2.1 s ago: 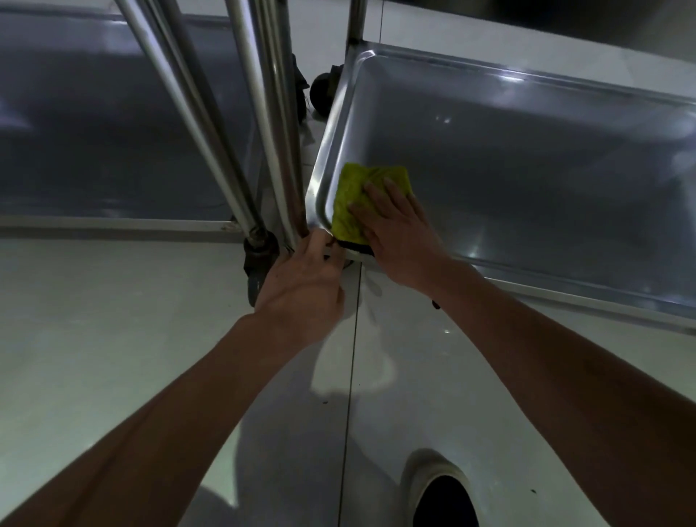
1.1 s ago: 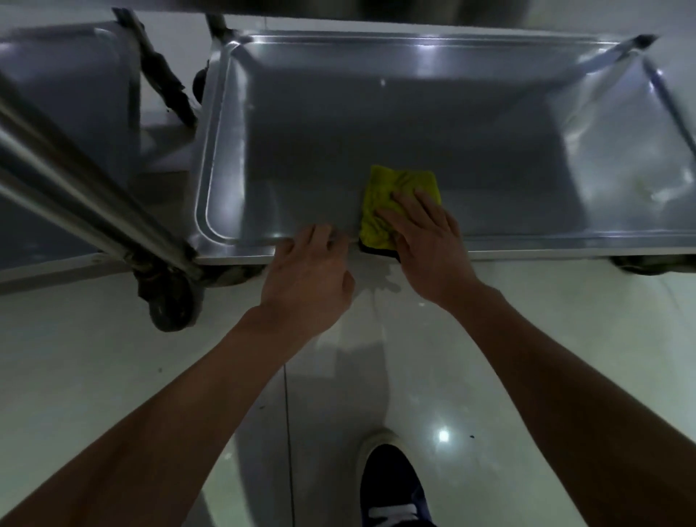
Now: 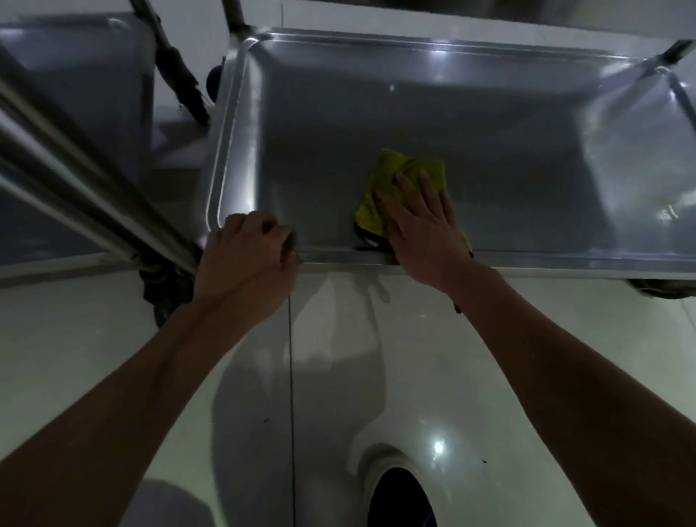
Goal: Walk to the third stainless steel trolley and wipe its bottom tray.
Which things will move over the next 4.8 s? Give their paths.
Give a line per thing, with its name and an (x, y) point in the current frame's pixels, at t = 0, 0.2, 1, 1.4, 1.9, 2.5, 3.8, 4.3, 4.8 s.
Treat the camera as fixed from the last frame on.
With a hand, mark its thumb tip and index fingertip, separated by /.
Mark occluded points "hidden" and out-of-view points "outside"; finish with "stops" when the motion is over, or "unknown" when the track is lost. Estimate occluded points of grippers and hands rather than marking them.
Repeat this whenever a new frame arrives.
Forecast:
yellow-green cleaning cloth with black trim: (405, 197) (338, 181) (333, 166) (492, 179) (519, 178) (349, 146) (495, 151) (512, 226) (516, 229)
left hand: (289, 255)/(284, 240) (280, 263)/(277, 247) (298, 248)/(291, 235) (422, 240)/(413, 228) (400, 233)/(398, 210) (283, 230)/(283, 205) (446, 243)/(449, 224) (457, 295)/(458, 261) (455, 307)/(457, 261)
right hand: (392, 223)/(381, 190) (328, 204)/(311, 173) (333, 184)/(316, 159) (490, 196)/(476, 176) (511, 196)/(505, 169) (340, 165)/(325, 139) (492, 166)/(483, 149) (493, 262)/(489, 222) (513, 273)/(494, 222)

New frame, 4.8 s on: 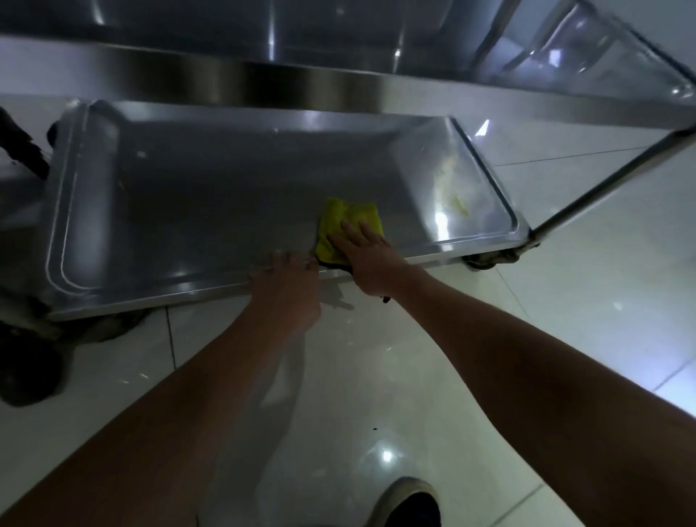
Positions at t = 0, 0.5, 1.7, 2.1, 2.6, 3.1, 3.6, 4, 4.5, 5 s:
yellow-green cleaning cloth with black trim: (349, 230) (354, 234) (502, 202) (487, 198) (363, 189) (349, 186) (460, 179) (483, 177) (406, 169) (337, 171)
left hand: (313, 301)/(310, 263) (315, 307)/(311, 263) (462, 243)/(449, 237) (425, 229)/(414, 221) (342, 242)/(334, 235) (344, 238)/(336, 229) (431, 213)/(422, 211) (439, 213)/(430, 210) (357, 216)/(346, 211) (350, 232)/(340, 218)
right hand: (355, 265)/(333, 228) (351, 261)/(337, 233) (504, 225)/(491, 202) (486, 213)/(474, 194) (360, 212)/(343, 185) (348, 201)/(334, 183) (460, 198)/(451, 177) (478, 197)/(472, 174) (401, 184)/(391, 165) (337, 184)/(323, 168)

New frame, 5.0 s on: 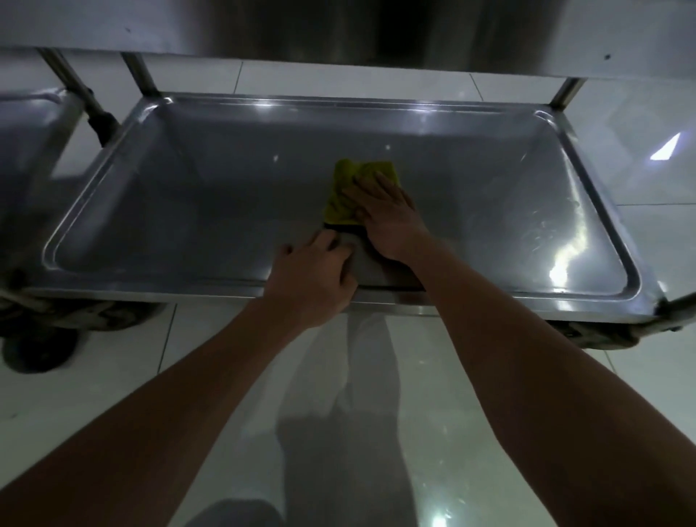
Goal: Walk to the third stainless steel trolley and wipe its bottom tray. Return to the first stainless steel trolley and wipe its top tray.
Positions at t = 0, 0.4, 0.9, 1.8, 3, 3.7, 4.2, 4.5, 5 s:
yellow-green cleaning cloth with black trim: (363, 192) (469, 177) (596, 190) (456, 275) outside hidden hidden hidden hidden
left hand: (349, 273)/(347, 252) (436, 248)/(427, 240) (531, 280)/(496, 248) (351, 309)/(357, 289) outside unknown
right hand: (359, 208)/(347, 187) (465, 193)/(454, 173) (586, 208)/(580, 185) (448, 318)/(434, 274) outside unknown

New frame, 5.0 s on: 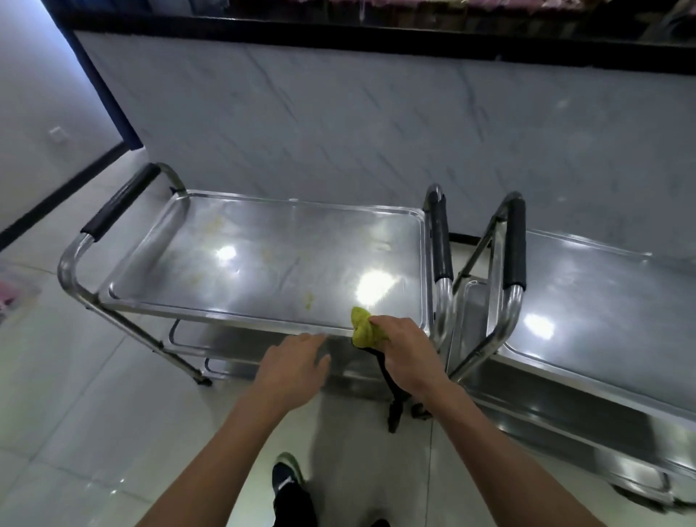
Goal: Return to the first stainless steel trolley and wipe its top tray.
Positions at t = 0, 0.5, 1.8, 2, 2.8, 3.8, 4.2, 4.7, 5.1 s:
yellow-green cleaning cloth with black trim: (368, 330) (357, 284) (399, 317) (382, 314) (270, 301) (372, 290) (398, 289) (350, 280) (282, 263)
left hand: (327, 355)/(325, 331) (317, 292)/(321, 277) (302, 332)/(311, 324) (282, 341)/(295, 326) (223, 329)/(232, 317) (321, 304)/(322, 305) (320, 316)/(322, 306) (283, 296)/(288, 294) (251, 300)/(260, 295)
right hand: (384, 343)/(370, 320) (367, 296)/(360, 279) (391, 326)/(398, 309) (372, 325)/(379, 306) (262, 315)/(264, 294) (369, 296)/(372, 278) (390, 299)/(396, 279) (342, 290)/(347, 271) (271, 270)/(279, 257)

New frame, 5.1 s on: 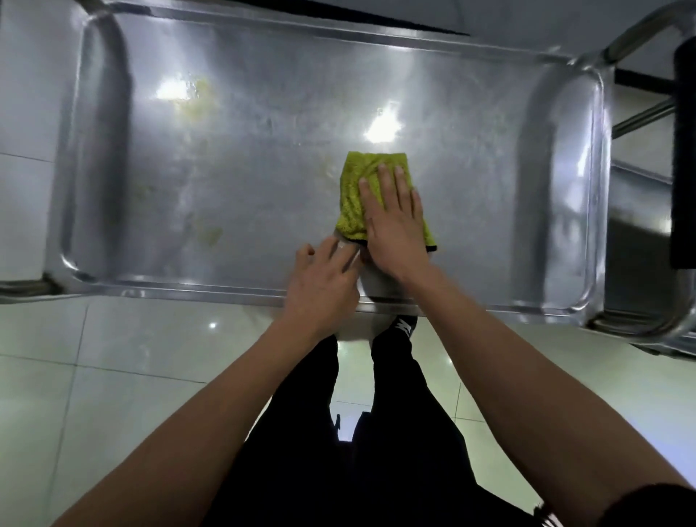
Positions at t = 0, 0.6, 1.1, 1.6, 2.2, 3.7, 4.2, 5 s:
yellow-green cleaning cloth with black trim: (380, 199) (421, 198) (574, 196) (564, 187) (398, 139) (558, 152) (507, 94) (381, 82)
left hand: (348, 279)/(353, 262) (369, 262)/(359, 263) (472, 239)/(462, 229) (465, 242)/(462, 223) (366, 231)/(370, 216) (456, 193)/(452, 176) (407, 169)/(408, 148) (400, 185)/(400, 159)
right hand: (368, 219)/(367, 181) (419, 212)/(417, 176) (569, 207)/(575, 176) (545, 192)/(551, 169) (384, 153)/(382, 125) (551, 159)/(554, 134) (496, 99)/(494, 74) (371, 92)/(358, 69)

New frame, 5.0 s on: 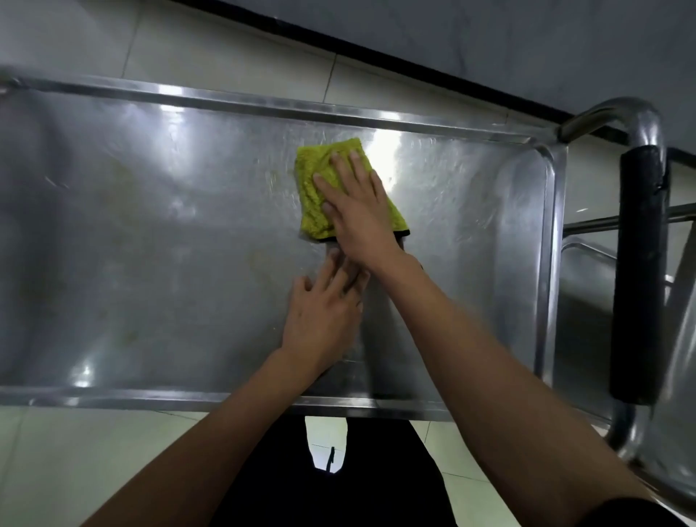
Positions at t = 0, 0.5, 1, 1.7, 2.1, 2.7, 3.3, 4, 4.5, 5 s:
yellow-green cleaning cloth with black trim: (341, 190) (443, 198) (543, 240) (533, 204) (447, 175) (379, 161) (529, 176) (503, 185) (402, 171) (291, 162)
left hand: (352, 300)/(357, 268) (378, 294)/(369, 283) (430, 286)/(426, 268) (392, 274)/(390, 246) (386, 272)/(385, 234) (384, 272)/(384, 238) (410, 267)/(394, 236) (405, 268)/(394, 234) (320, 256)/(315, 223) (168, 232)/(174, 202)
right hand: (329, 201)/(318, 173) (435, 206)/(432, 176) (537, 247)/(540, 218) (520, 205)/(526, 178) (432, 179)/(426, 151) (377, 169)/(362, 146) (518, 190)/(540, 160) (483, 194)/(483, 167) (378, 183)/(379, 155) (265, 172)/(269, 147)

